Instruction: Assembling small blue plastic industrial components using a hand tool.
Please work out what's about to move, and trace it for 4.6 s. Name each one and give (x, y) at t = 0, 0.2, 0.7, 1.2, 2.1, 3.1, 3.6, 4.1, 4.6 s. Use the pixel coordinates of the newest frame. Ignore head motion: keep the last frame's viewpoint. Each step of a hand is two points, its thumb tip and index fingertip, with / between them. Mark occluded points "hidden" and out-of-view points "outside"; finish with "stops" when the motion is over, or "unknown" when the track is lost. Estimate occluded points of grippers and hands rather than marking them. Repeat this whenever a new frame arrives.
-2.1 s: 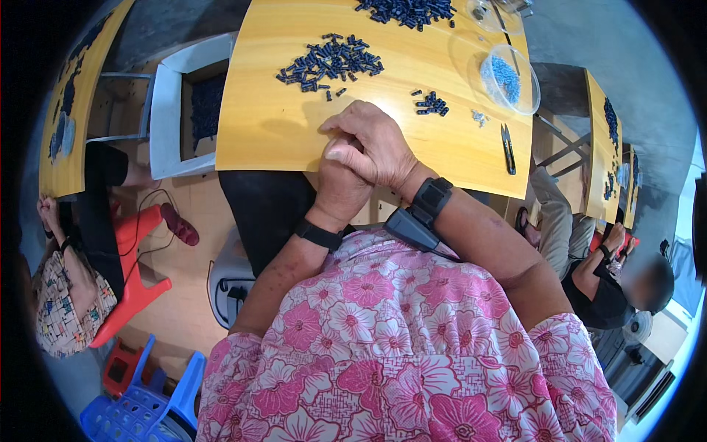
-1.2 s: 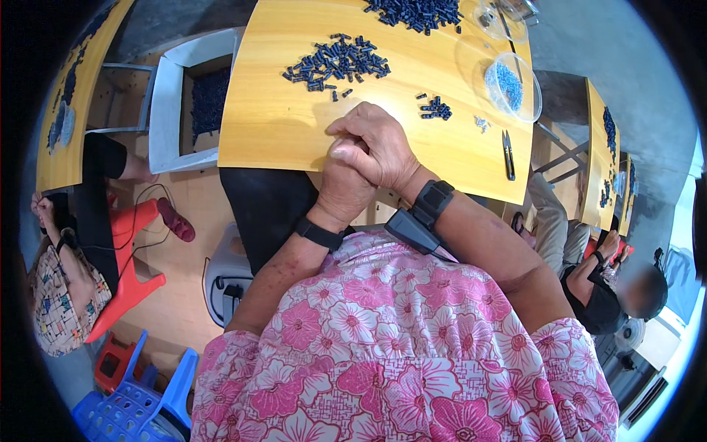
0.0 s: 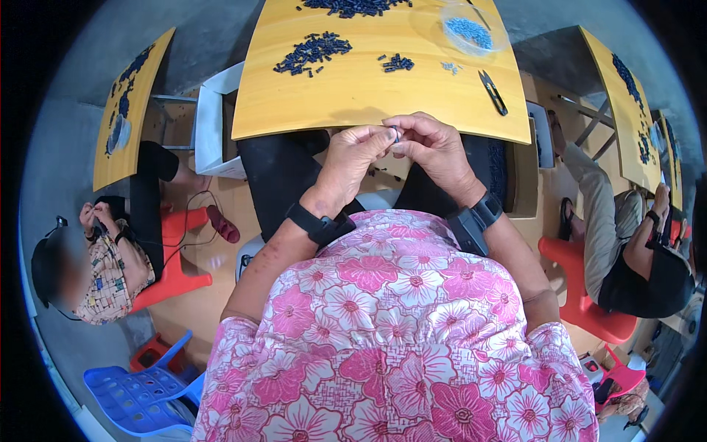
dark blue assembled plastic component: (397, 135) (428, 128) hidden hidden hidden hidden hidden hidden hidden
short dark blue plastic cap: (389, 70) (389, 70) (389, 70) (389, 70) (390, 74) (401, 113) (392, 139) stops
left hand: (388, 135)/(395, 136) (387, 137)/(397, 140) (393, 149)/(399, 147) (385, 151)/(391, 151) (381, 154)/(388, 153) (386, 146)/(393, 142) (387, 141)/(394, 135) (390, 142)/(400, 137) (387, 142)/(393, 141)
right hand: (395, 148)/(388, 125) (427, 143)/(424, 120) (534, 169)/(541, 159) (479, 101)/(478, 93) (403, 79)/(397, 77) (409, 121)/(405, 116) (400, 144)/(394, 139) (405, 144)/(397, 134) (401, 143)/(394, 129)

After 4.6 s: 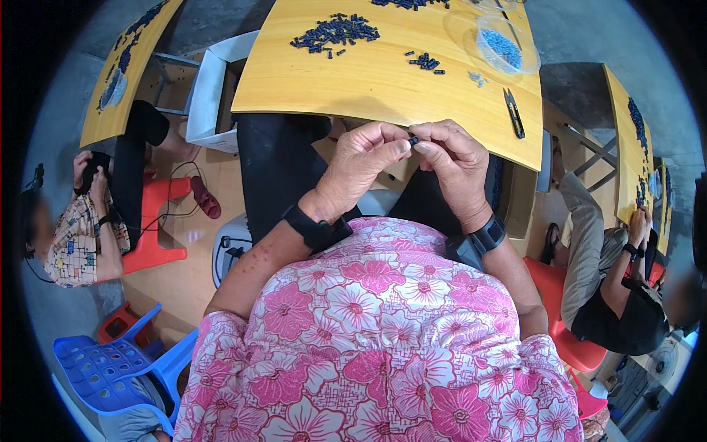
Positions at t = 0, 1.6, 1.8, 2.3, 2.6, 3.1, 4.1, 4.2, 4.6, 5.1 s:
left hand: (404, 145)/(410, 145) (406, 160)/(410, 160) stops
right hand: (419, 148)/(415, 132) (485, 100)/(487, 95) (485, 98)/(487, 93) (485, 100)/(487, 96) (489, 101)/(490, 95) (488, 100)/(489, 96) (488, 101)/(486, 96) (493, 105)/(492, 98) (489, 131)/(496, 116) (497, 139)/(505, 125)

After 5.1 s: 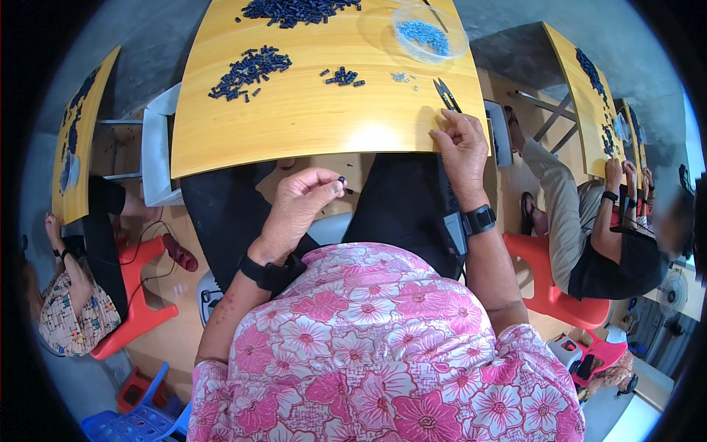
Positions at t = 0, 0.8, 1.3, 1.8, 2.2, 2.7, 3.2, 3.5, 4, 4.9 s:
right hand: (439, 133)/(444, 116) (460, 130)/(461, 123) (459, 131)/(460, 124) (457, 132)/(453, 128) (454, 131)/(451, 128) (372, 175)/(368, 165) (363, 183)/(354, 173) (367, 188)/(352, 179) (358, 186)/(349, 175) (357, 179)/(345, 171)

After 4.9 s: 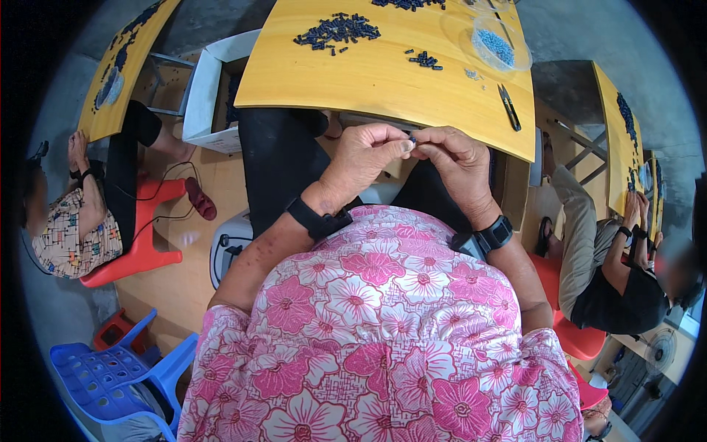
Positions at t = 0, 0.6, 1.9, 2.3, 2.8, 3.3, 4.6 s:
short dark blue plastic cap: (412, 139) hidden (364, 104) (379, 108) (399, 126) hidden (382, 110)
dark blue plastic sleeve: (342, 50) (342, 50) (357, 64) (390, 80) (386, 75) (371, 86) (381, 104)
left hand: (410, 144)/(413, 147) (399, 145)/(403, 146) (361, 111)/(362, 107) (375, 116)/(378, 110) (392, 132)/(392, 127) (394, 138)/(392, 133) (380, 114)/(385, 114)
right hand: (424, 148)/(417, 138) (423, 148)/(405, 131) (362, 72)/(357, 66) (393, 96)/(384, 81) (392, 81)/(389, 77) (375, 92)/(374, 86) (395, 117)/(388, 106)

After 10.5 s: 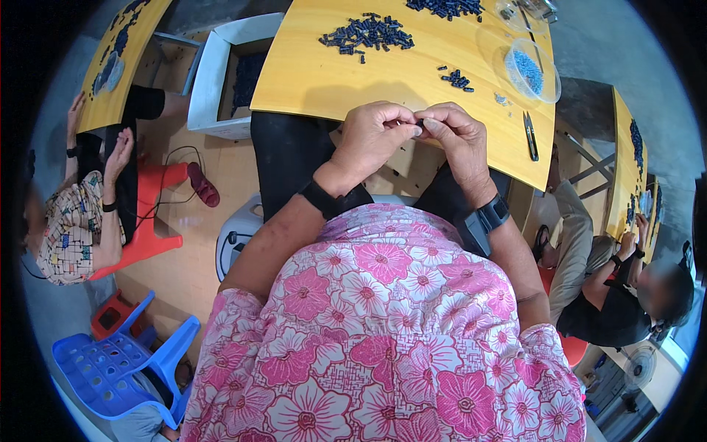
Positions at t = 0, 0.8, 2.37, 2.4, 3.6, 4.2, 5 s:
short dark blue plastic cap: (419, 124) (412, 121) hidden hidden hidden (427, 159) (445, 171)
dark blue plastic sleeve: (421, 123) (414, 119) hidden hidden hidden (428, 157) (445, 164)
left hand: (414, 130)/(414, 124) (407, 125)/(404, 123) (405, 123)/(399, 115) (405, 122)/(399, 115) (399, 126)/(401, 122) (424, 168)/(425, 164) (438, 168)/(440, 169)
right hand: (428, 125)/(420, 118) (421, 120)/(418, 117) (371, 87)/(371, 84) (370, 88)/(370, 85) (389, 71)/(373, 73) (430, 180)/(428, 156) (441, 180)/(442, 158)

